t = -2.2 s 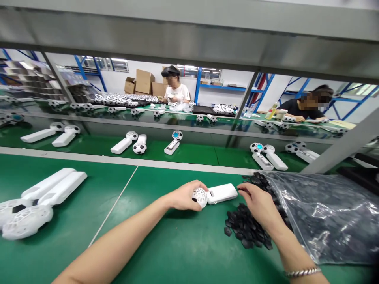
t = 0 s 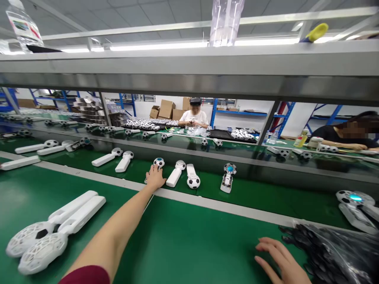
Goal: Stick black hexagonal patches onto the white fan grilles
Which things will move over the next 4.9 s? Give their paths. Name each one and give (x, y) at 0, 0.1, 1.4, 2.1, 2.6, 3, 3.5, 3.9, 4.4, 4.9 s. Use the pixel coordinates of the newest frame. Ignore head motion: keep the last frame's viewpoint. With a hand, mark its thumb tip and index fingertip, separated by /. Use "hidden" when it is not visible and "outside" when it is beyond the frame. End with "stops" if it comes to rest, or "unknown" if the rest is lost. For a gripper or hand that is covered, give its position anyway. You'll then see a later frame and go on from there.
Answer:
white soccer-ball handheld fan: (156, 168) (160, 168) (226, 200) stops
white soccer-ball handheld fan: (62, 233) (62, 233) outside outside (253, 283) outside (245, 274) (246, 276) stops
black hexagonal patch: hidden hidden (260, 254) (250, 271) (243, 275) (238, 270) (226, 261) (220, 263) (221, 258) (221, 258)
left hand: (168, 178)/(164, 167) (164, 184)/(159, 170) (226, 279)/(225, 238) (237, 281)/(228, 247) (241, 281)/(230, 235) (240, 276)/(232, 239) (219, 261)/(224, 234) (210, 251)/(234, 237) (227, 273)/(233, 235) (241, 283)/(233, 238)
right hand: (261, 257)/(258, 249) (269, 260)/(268, 248) (264, 256)/(257, 251) (252, 274)/(246, 269) (246, 278)/(243, 277) (242, 275)/(246, 267) (243, 256)/(238, 246) (249, 262)/(247, 263) (250, 268)/(246, 266) (245, 273)/(242, 272)

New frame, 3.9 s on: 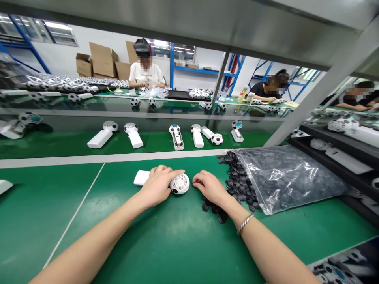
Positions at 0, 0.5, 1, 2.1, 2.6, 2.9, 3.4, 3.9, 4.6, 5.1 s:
white soccer-ball handheld fan: (174, 183) (175, 181) (175, 181) (177, 179) (180, 178) stops
black hexagonal patch: hidden hidden hidden hidden hidden (199, 184) (192, 192) (185, 195) stops
left hand: (166, 186)/(184, 172) (179, 193)/(184, 171) (188, 195)/(184, 172) (183, 195)/(186, 174) (181, 199)/(189, 181) (182, 199)/(190, 183) (181, 199)/(192, 185) (185, 201)/(192, 183) (184, 198)/(191, 186) (191, 204)/(189, 181)
right hand: (195, 182)/(193, 183) (192, 184)/(190, 184) (189, 188)/(188, 189) (199, 185)/(197, 182) (205, 186)/(204, 184) (200, 187)/(196, 184) (194, 190)/(190, 191) (189, 195)/(187, 196) (186, 192)/(191, 192) (212, 176)/(210, 176)

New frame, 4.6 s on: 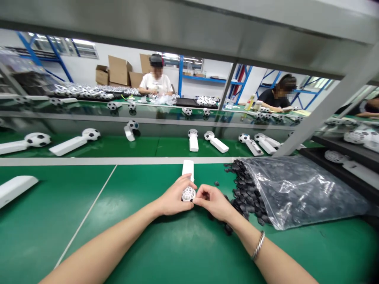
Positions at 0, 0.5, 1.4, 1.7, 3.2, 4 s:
white soccer-ball handheld fan: (188, 183) (183, 185) (191, 190) (196, 188) stops
black hexagonal patch: hidden hidden (198, 192) (194, 198) stops
left hand: (190, 205)/(197, 193) (197, 211)/(195, 187) (192, 203)/(195, 187) stops
right hand: (192, 199)/(197, 199) (218, 183)/(216, 184) (201, 192)/(197, 191) (197, 197)/(194, 197) (194, 198)/(194, 198) (193, 197)/(195, 197)

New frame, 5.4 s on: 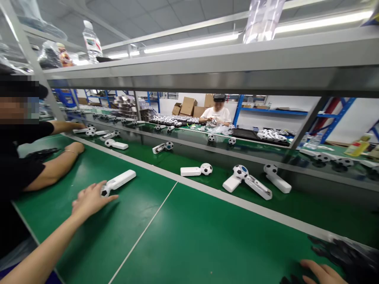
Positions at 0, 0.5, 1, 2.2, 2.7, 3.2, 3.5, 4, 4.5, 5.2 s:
white soccer-ball handheld fan: (116, 184) (125, 181) (209, 217) hidden (217, 205) (208, 199) (215, 210) (252, 252) (243, 246) (249, 254)
black hexagonal patch: hidden hidden hidden hidden hidden hidden hidden hidden (279, 256) (259, 274)
left hand: (118, 190)/(107, 179) (134, 184)/(128, 168) (219, 229)/(219, 203) unknown

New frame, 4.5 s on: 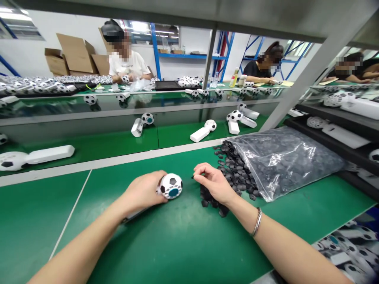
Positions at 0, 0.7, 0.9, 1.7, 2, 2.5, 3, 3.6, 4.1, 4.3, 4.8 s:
white soccer-ball handheld fan: (167, 189) (175, 189) (176, 189) (175, 187) (171, 184) stops
black hexagonal patch: (193, 176) (182, 197) (180, 199) (180, 193) (174, 189) (169, 188) (172, 190) stops
left hand: (166, 193)/(168, 178) (183, 203)/(181, 177) (184, 203)/(181, 177) (179, 198)/(176, 174) (165, 185)/(179, 170) (160, 182)/(178, 169) (166, 186)/(182, 172) (170, 193)/(182, 172) (184, 195)/(181, 173) stops
right hand: (195, 175)/(196, 177) (181, 200)/(186, 198) (179, 201)/(185, 199) (199, 178)/(203, 173) (206, 177)/(205, 180) (209, 174)/(202, 175) (190, 189)/(179, 187) (197, 181)/(190, 178) (192, 185)/(189, 184) (191, 186)/(188, 184) (194, 181)/(191, 182)

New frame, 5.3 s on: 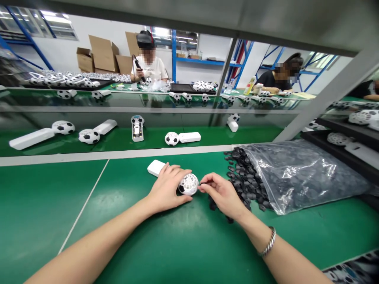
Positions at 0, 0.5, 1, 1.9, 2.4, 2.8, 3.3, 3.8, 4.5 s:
white soccer-ball handheld fan: (182, 181) (182, 181) (183, 181) (180, 177) (186, 183) (185, 181) (185, 181) (186, 182) (174, 169)
left hand: (191, 200)/(192, 173) (195, 199)/(192, 174) (192, 193)/(192, 174) (192, 189)/(189, 171) (189, 201)/(199, 184) (189, 203)/(198, 181) (192, 200)/(199, 181) (188, 199)/(193, 172) (172, 176)/(175, 165)
right hand: (202, 185)/(201, 184) (195, 192)/(195, 192) (194, 191)/(195, 177) (210, 185)/(209, 183) (208, 179)/(203, 175) (200, 196)/(193, 199) (193, 197)/(197, 187) (205, 177)/(204, 179) (204, 184)/(206, 174)

